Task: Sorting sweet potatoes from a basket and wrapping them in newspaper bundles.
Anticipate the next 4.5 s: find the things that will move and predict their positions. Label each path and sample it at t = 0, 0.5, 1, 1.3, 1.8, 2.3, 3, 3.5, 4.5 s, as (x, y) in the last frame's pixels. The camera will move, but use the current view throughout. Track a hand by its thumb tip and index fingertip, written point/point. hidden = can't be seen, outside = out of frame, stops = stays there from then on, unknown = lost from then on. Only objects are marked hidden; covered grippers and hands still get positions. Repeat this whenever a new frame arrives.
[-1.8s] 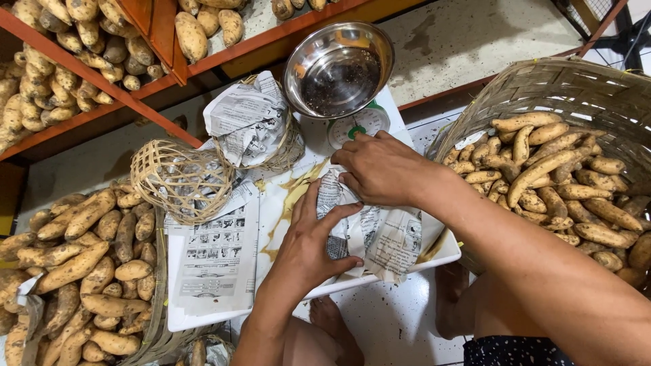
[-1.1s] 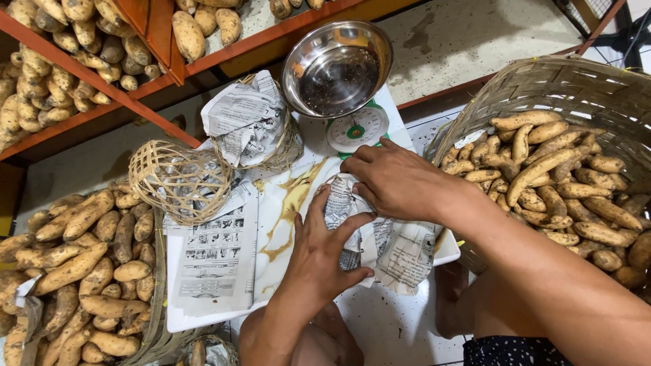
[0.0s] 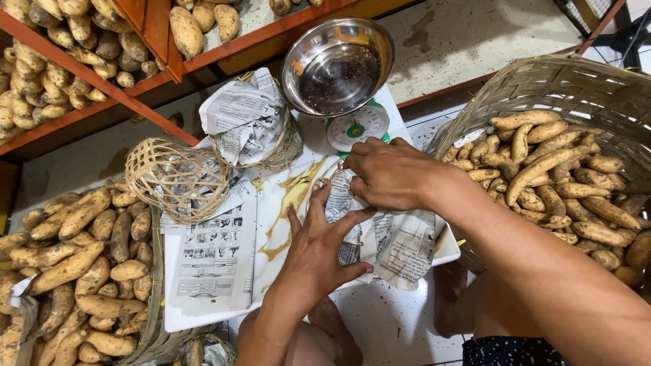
small woven basket of sweet potatoes wrapped in newspaper: (368, 223) (367, 218) (366, 217) (365, 217) (365, 218) (364, 215) (363, 206) stops
left hand: (369, 271)/(368, 216) (364, 269)/(364, 204) (363, 266)/(350, 210) (362, 265)/(356, 209) (363, 266)/(355, 209) (359, 265)/(350, 203) (354, 253)/(344, 190) (348, 260)/(345, 191) (349, 254)/(336, 205)
right hand: (351, 182)/(353, 179) (346, 173)/(349, 177) (339, 168)/(337, 172) (343, 163)/(338, 162) (344, 170)/(346, 176) (339, 173)/(339, 166) (334, 158)/(337, 155) (368, 256)/(357, 240) (363, 245)/(358, 237)

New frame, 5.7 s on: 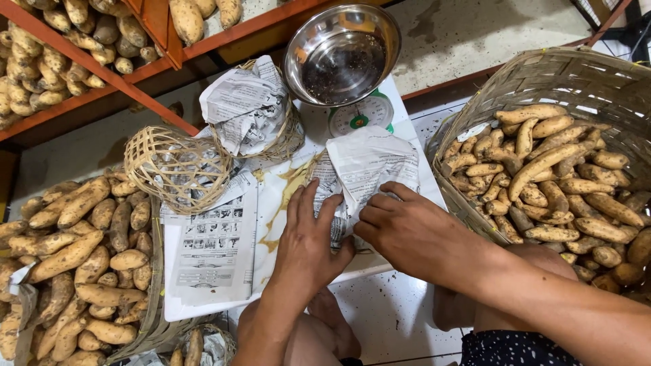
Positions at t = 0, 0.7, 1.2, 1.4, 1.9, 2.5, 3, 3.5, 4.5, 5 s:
small woven basket of sweet potatoes wrapped in newspaper: (364, 189) (365, 189) (364, 186) (363, 186) (365, 187) (364, 189) (363, 193) (359, 199) (364, 192) (300, 200)
left hand: (344, 241)/(340, 199) (351, 235)/(340, 207) (350, 237)/(336, 214) (343, 234)/(332, 212) (344, 234)/(333, 209) (347, 236)/(337, 209) (353, 235)/(331, 176) (331, 218)/(309, 170) (291, 218)/(309, 198) (240, 240)/(252, 214)
right hand: (368, 233)/(369, 233) (368, 238)/(368, 234) (368, 238)/(368, 235) (369, 237)/(368, 233) (365, 242)/(366, 229) (365, 242)/(364, 231) (341, 203)/(335, 167) (361, 176)/(355, 139) (428, 163)/(412, 156) (350, 156)/(341, 154)

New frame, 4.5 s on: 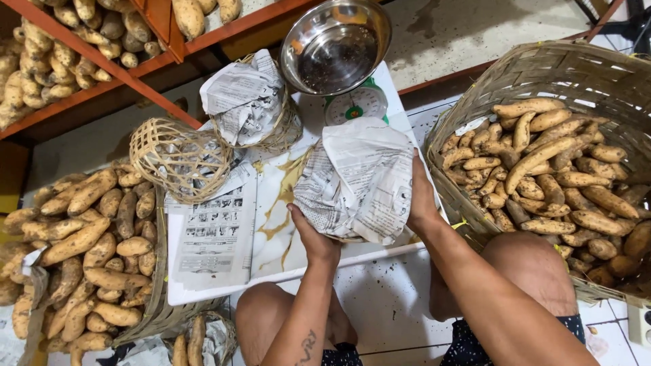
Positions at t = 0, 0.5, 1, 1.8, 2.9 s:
small woven basket of sweet potatoes wrapped in newspaper: (355, 182) (293, 188) (201, 224) (182, 224) (185, 224)
left hand: (285, 207)/(304, 189) (236, 226)/(249, 203) (146, 266)/(164, 239) (135, 259)/(155, 232) (133, 268)/(139, 248)
right hand: (413, 152)/(401, 146) (339, 145)/(333, 144) (237, 181)/(230, 184) (213, 188)/(214, 187) (217, 190)/(216, 186)

